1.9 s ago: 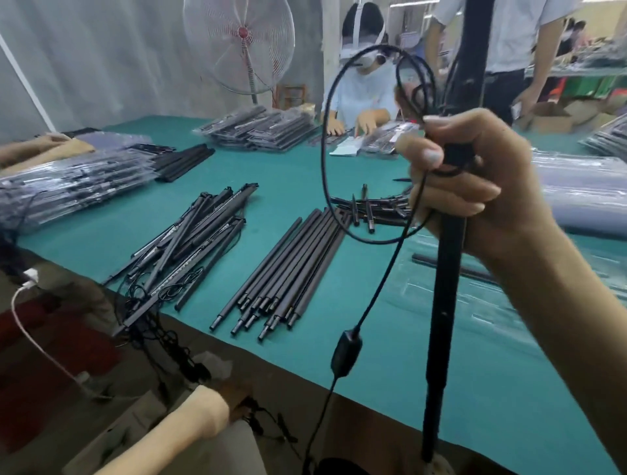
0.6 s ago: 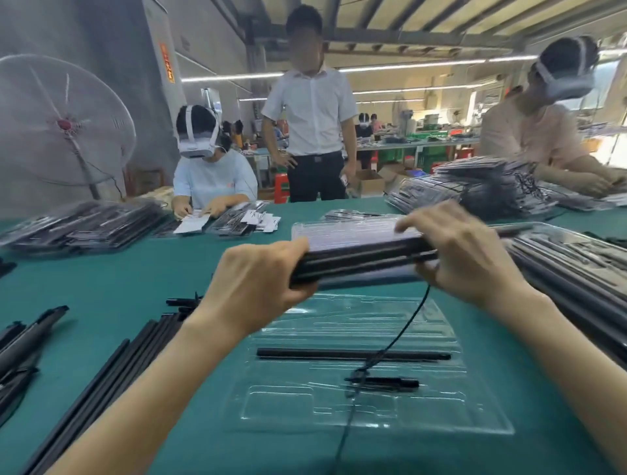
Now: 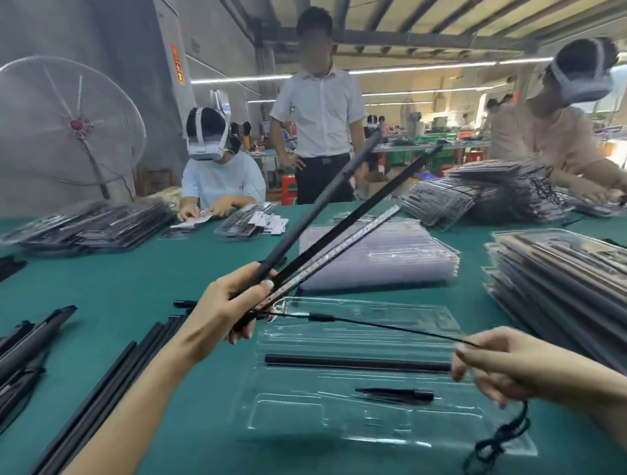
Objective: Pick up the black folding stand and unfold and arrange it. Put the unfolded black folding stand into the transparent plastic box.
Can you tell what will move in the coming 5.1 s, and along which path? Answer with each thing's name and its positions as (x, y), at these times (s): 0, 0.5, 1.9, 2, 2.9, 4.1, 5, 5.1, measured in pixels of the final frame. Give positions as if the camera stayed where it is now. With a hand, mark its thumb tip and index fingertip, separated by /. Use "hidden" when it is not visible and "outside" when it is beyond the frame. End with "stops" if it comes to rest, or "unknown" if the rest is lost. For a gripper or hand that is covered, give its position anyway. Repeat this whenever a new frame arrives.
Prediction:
black folding stand: (323, 235) (334, 339) (363, 381) stops
black cable with inline switch: (470, 348) (497, 324) (454, 346) (454, 345) (448, 349) (464, 386) (518, 469) outside
left hand: (271, 285)/(279, 280) (291, 332)/(290, 354) (307, 352)/(310, 351) (318, 360)/(329, 342) (323, 375)/(347, 362) outside/(493, 470) unknown
right hand: (447, 346)/(450, 377) (497, 334)/(494, 329) (470, 354)/(486, 374) (469, 353)/(486, 374) (465, 359)/(508, 378) (472, 390)/(509, 399) (470, 368)/(486, 374) (469, 369)/(485, 375)

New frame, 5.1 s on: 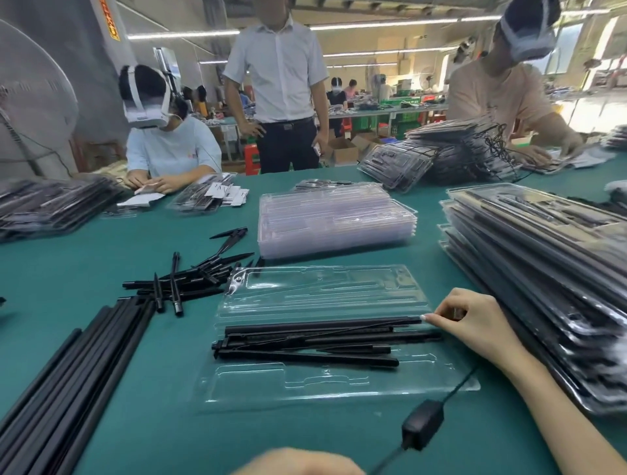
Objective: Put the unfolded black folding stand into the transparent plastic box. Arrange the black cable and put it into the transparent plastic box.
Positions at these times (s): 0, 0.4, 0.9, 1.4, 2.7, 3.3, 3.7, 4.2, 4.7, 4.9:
black cable with inline switch: (431, 416) (346, 346) (335, 380) (340, 381) (338, 388) (335, 386) (336, 385) (332, 383) (347, 383) (344, 384)
right hand: (423, 321)/(437, 325) (420, 323)/(436, 327) (422, 321)/(436, 328) (425, 321)/(439, 330) (425, 321)/(434, 333) (430, 317)/(432, 325) (442, 309)/(430, 306) (484, 333)/(450, 348) (467, 317)/(462, 308) (464, 303)/(446, 309)

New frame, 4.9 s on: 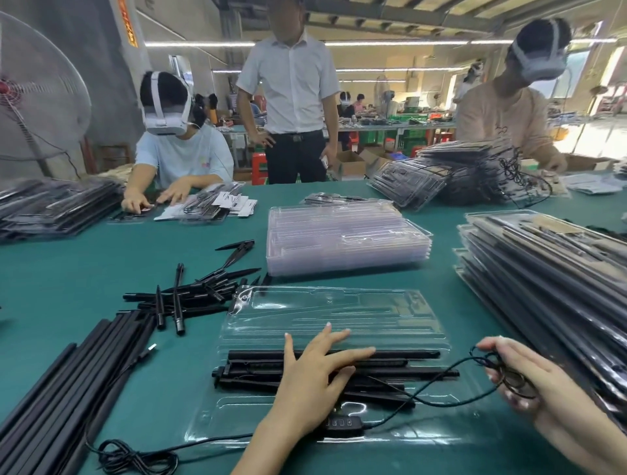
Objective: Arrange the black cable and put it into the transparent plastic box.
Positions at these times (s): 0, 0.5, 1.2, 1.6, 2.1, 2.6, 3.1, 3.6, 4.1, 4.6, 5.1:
black cable with inline switch: (358, 426) (357, 426) (355, 426) (356, 426) (365, 426) (365, 426) (366, 426) (368, 428) (367, 429) (368, 427) (403, 398)
left hand: (355, 361)/(381, 348) (350, 369)/(386, 366) (361, 369)/(376, 342) (366, 372)/(387, 356) (351, 376)/(399, 368) (364, 392)/(401, 380) (377, 391)/(392, 384) (386, 397)/(391, 386) (385, 396)/(392, 390) (375, 381)/(386, 350) (403, 406)/(397, 358)
right hand: (493, 344)/(473, 349) (485, 352)/(464, 353) (535, 370)/(487, 357) (494, 360)/(479, 354) (459, 361)/(455, 360) (476, 339)/(449, 332) (485, 342)/(466, 360) (476, 330)/(477, 348) (426, 340)/(439, 319) (439, 358)/(455, 348) (457, 350)/(450, 360)

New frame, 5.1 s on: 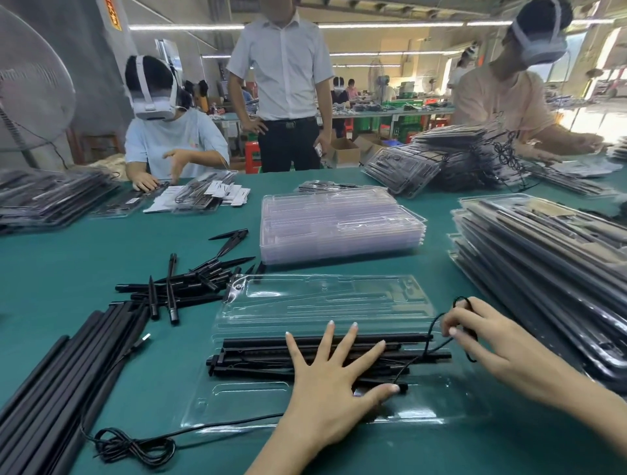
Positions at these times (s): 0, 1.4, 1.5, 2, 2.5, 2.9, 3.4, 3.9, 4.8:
black cable with inline switch: (397, 380) (405, 373) (406, 373) (406, 401) (409, 382) (424, 388) (412, 404) stops
left hand: (397, 387)/(391, 341) (401, 400)/(388, 339) (403, 401)/(389, 339) (398, 386)/(411, 354) (387, 377)/(397, 344) (395, 390)/(411, 355) (389, 388)/(416, 360) (396, 388)/(416, 364) (406, 411)/(431, 377)
right hand: (450, 332)/(443, 342) (442, 350)/(448, 357) (438, 366)/(441, 371) (405, 382)/(408, 389) (433, 370)/(440, 377) (434, 376)/(445, 390) (409, 381)/(410, 393) (420, 397)/(420, 397) (425, 388)/(418, 383)

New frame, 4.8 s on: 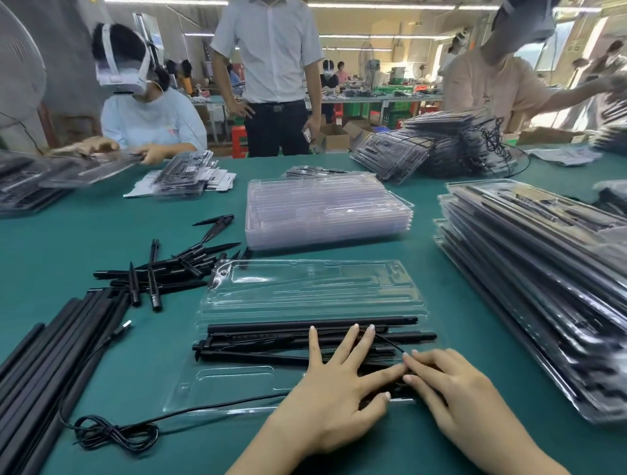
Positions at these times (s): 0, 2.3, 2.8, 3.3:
black cable with inline switch: (394, 388) (310, 391) stops
right hand: (408, 369)/(401, 364) (280, 335)/(267, 339) (293, 351)/(265, 343) (360, 266)/(359, 242)

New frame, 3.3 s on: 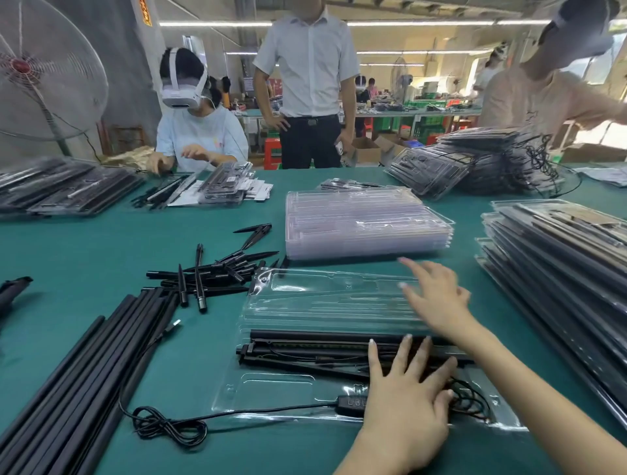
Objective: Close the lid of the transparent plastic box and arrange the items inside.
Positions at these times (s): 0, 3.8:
transparent plastic clamshell box: (358, 342) (361, 376)
left hand: (423, 343)/(434, 313) (388, 280)/(387, 251)
right hand: (401, 282)/(400, 257) (354, 364)/(330, 337)

